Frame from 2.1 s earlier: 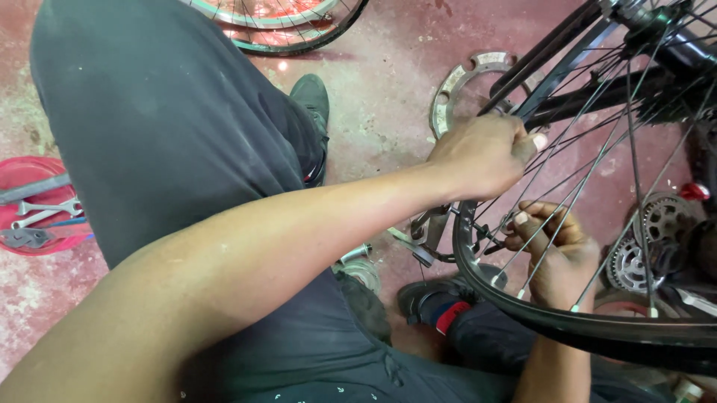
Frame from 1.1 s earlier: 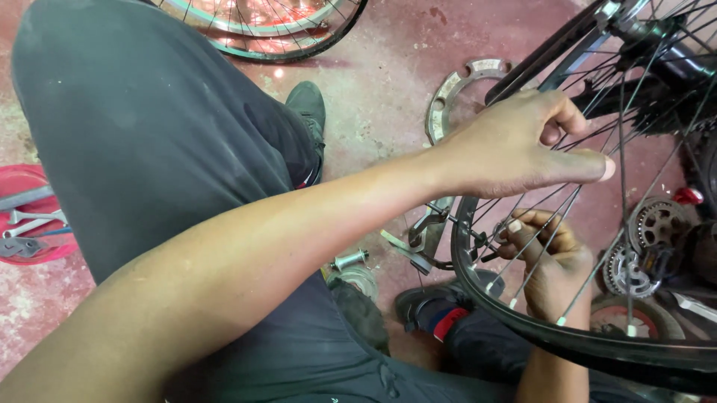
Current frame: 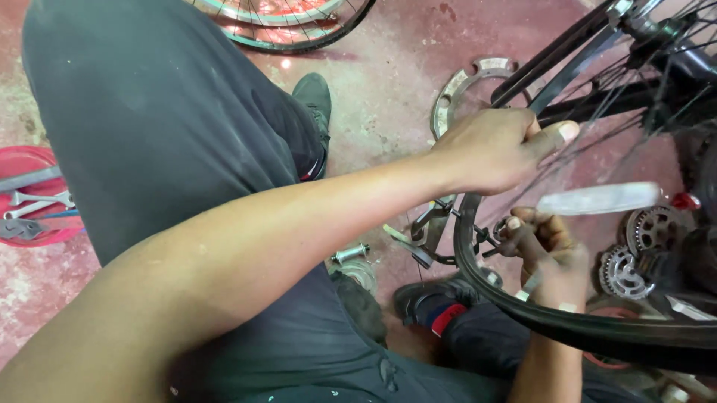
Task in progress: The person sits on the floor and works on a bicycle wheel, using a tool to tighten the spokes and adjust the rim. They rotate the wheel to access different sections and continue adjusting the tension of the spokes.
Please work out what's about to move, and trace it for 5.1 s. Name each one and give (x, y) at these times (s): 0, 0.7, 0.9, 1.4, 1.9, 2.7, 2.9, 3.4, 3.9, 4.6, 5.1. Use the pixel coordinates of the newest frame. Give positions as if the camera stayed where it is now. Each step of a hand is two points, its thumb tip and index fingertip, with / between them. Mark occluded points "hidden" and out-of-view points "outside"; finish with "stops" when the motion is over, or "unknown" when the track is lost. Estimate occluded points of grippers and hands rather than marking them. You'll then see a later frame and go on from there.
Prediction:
black spoked bicycle wheel: (633, 143) (632, 139) (631, 138) (632, 135) (629, 135) (627, 137) (624, 135) stops
round metal spoke wrench: (503, 229) (497, 230) (496, 230) (492, 229) (492, 229) (488, 227) (487, 228) (488, 231) (496, 230) (486, 235) (482, 236)
left hand: (568, 128)/(520, 164) (550, 137)/(517, 167) (542, 146)/(516, 167) (541, 156)/(514, 175) (557, 176)/(519, 189) (571, 185)/(532, 192) (545, 182)/(524, 185) (524, 170)/(521, 161) (528, 139)/(516, 160) (560, 174)/(522, 187) (549, 174)/(517, 183)
right hand: (517, 224)/(518, 215) (507, 221)/(511, 216) (504, 221)/(510, 214) (499, 221)/(505, 218) (498, 220)/(504, 216) (492, 219)/(499, 218) (494, 218)/(500, 216) (493, 220)/(500, 214) (511, 220)/(516, 212) (505, 235)/(511, 218) (499, 234)/(509, 217)

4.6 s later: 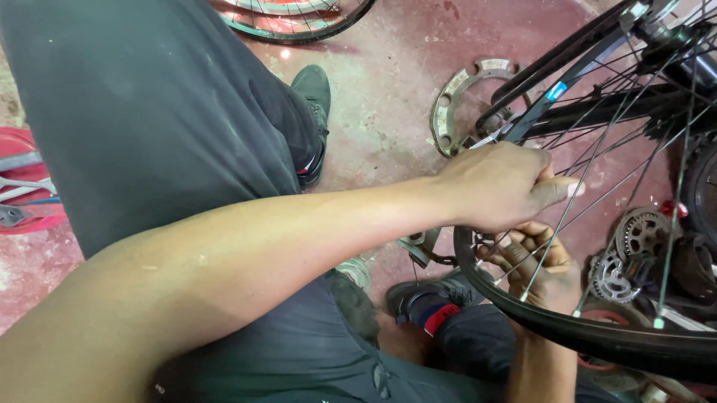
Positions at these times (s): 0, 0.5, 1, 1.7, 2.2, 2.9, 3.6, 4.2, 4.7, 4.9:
black spoked bicycle wheel: (636, 146) (640, 146) (645, 145) (654, 149) (656, 147) (649, 147) stops
left hand: (572, 187)/(530, 196) (560, 185)/(525, 191) (561, 188)/(525, 198) (558, 195)/(528, 200) (569, 162)/(525, 191) (528, 209)/(514, 211) (531, 203)/(516, 217) (534, 209)/(524, 222) (544, 200)/(526, 177) (555, 213)/(533, 184)
right hand: (508, 242)/(514, 225) (502, 241)/(513, 224) (498, 239)/(507, 231) (480, 236)/(502, 228) (488, 247)/(503, 223) (500, 236)/(515, 225) (481, 238)/(502, 228) (492, 251)/(508, 229) (495, 256)/(512, 232) (500, 256)/(515, 230)

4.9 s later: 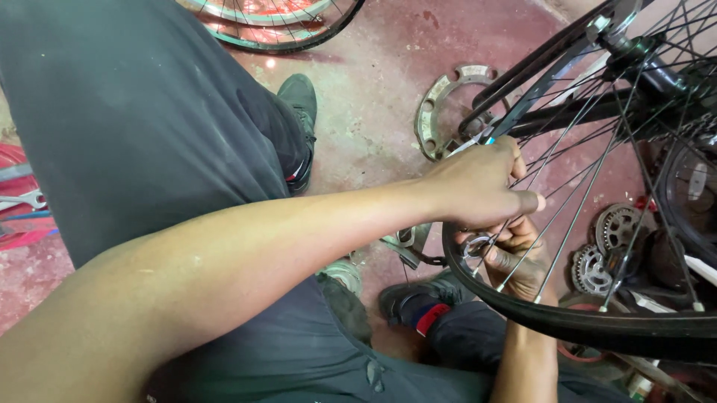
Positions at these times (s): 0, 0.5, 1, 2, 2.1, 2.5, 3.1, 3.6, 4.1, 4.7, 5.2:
black spoked bicycle wheel: (614, 141) (614, 141) (615, 142) (612, 141) (614, 141) (615, 142) (611, 139) (618, 144) (613, 140) (612, 142) (607, 155)
round metal spoke wrench: (477, 246) (506, 228) (474, 238) (467, 238) (469, 238) (469, 237) (466, 234) (482, 231) (474, 235) (468, 240) (466, 242)
left hand: (532, 207)/(512, 180) (532, 169)/(509, 187) (522, 193)/(504, 195) (507, 211)/(500, 199) (508, 210)/(504, 199) (509, 212)/(504, 200) (518, 210)/(506, 203) (523, 172)/(504, 181) (503, 203)/(497, 193) (502, 203)/(497, 207) (504, 206)/(499, 214)
right hand: (485, 252)/(498, 226) (494, 249)/(507, 229) (473, 233)/(488, 224) (477, 229)/(489, 225) (479, 230)/(491, 224) (472, 231)/(487, 226) (470, 242)/(493, 211) (491, 223)/(505, 212) (486, 223)/(498, 215) (470, 234)/(483, 221) (457, 235)/(475, 227)

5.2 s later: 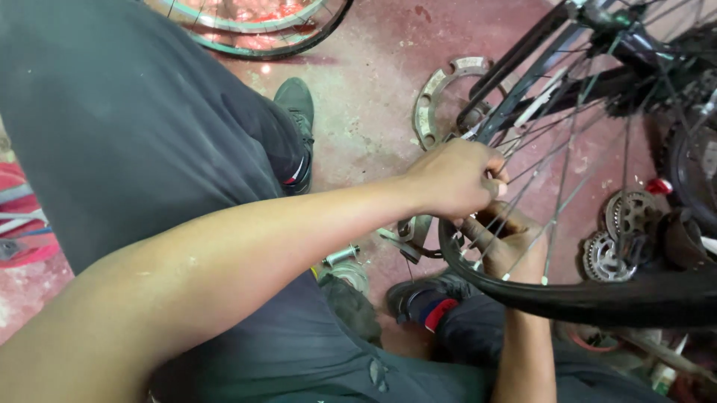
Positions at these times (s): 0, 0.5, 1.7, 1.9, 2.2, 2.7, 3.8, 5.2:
black spoked bicycle wheel: (594, 129) (594, 155) (596, 148) (583, 140) (572, 136) (579, 141) (594, 120) outside
round metal spoke wrench: (465, 228) (464, 221) hidden hidden outside (393, 402) (511, 366) (559, 293)
left hand: (497, 189)/(493, 197) (498, 190)/(499, 193) (471, 193)/(475, 194) (472, 178)/(477, 174) (485, 143)/(491, 138) (458, 124)/(461, 125) (503, 100)/(509, 98) (611, 123)/(612, 135)
right hand: (456, 222)/(473, 213) (460, 222)/(463, 209) (444, 276)/(448, 294) (382, 341)/(371, 341) outside outside (452, 354)/(453, 310) (553, 260)/(539, 270)

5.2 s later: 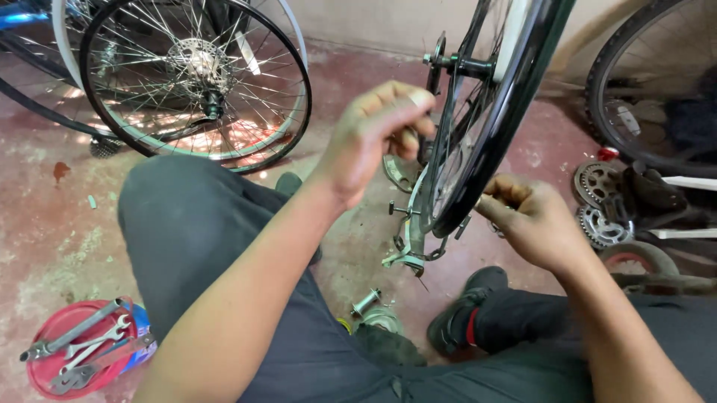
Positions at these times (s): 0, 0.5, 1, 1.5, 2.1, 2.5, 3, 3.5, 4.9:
black spoked bicycle wheel: (493, 95) (495, 88) (476, 118) (452, 120) (464, 123) (463, 113) (479, 109) (479, 106) (482, 140)
round metal spoke wrench: (499, 224) (496, 216) (494, 208) (491, 200) (472, 197) hidden hidden hidden (460, 268)
left hand: (415, 103)/(430, 109) (422, 135)/(429, 141) (406, 117)/(411, 126) (395, 130)/(393, 136) (410, 166)/(407, 167) (408, 167)/(408, 167) (403, 171)/(407, 170) (402, 171)/(406, 168) (408, 208)/(398, 199)
right hand: (481, 203)/(478, 215) (491, 195)/(494, 210) (482, 184)/(479, 195) (480, 180)/(476, 183) (472, 183)/(467, 179) (476, 209)/(467, 198) (464, 210)/(459, 213) (468, 198)/(464, 206) (446, 250)/(451, 259)

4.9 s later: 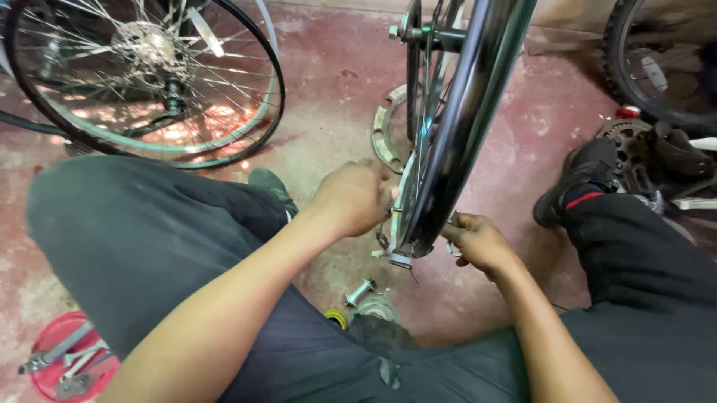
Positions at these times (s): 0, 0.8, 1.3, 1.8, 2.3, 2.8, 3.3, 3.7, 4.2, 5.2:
round metal spoke wrench: (455, 246) (462, 237) (469, 234) (475, 241) (473, 241) (471, 241) (470, 240) (475, 243) (471, 247) (472, 235)
left hand: (390, 190)/(382, 181) (378, 195)/(378, 207) (360, 203)/(378, 203) (371, 201)/(374, 199) (373, 197)/(376, 194) (382, 204)/(384, 200) (378, 195)/(367, 213) (381, 200)/(377, 187) (373, 199)/(373, 206) (377, 181)/(365, 187)
right hand: (439, 229)/(445, 237) (450, 214)/(447, 222) (462, 202)/(453, 213) (496, 181)/(449, 232) (470, 191)/(465, 214) (464, 216)/(465, 229) (463, 202)/(454, 228) (470, 204)/(458, 232) (462, 202)/(453, 244) (462, 199)/(462, 220)

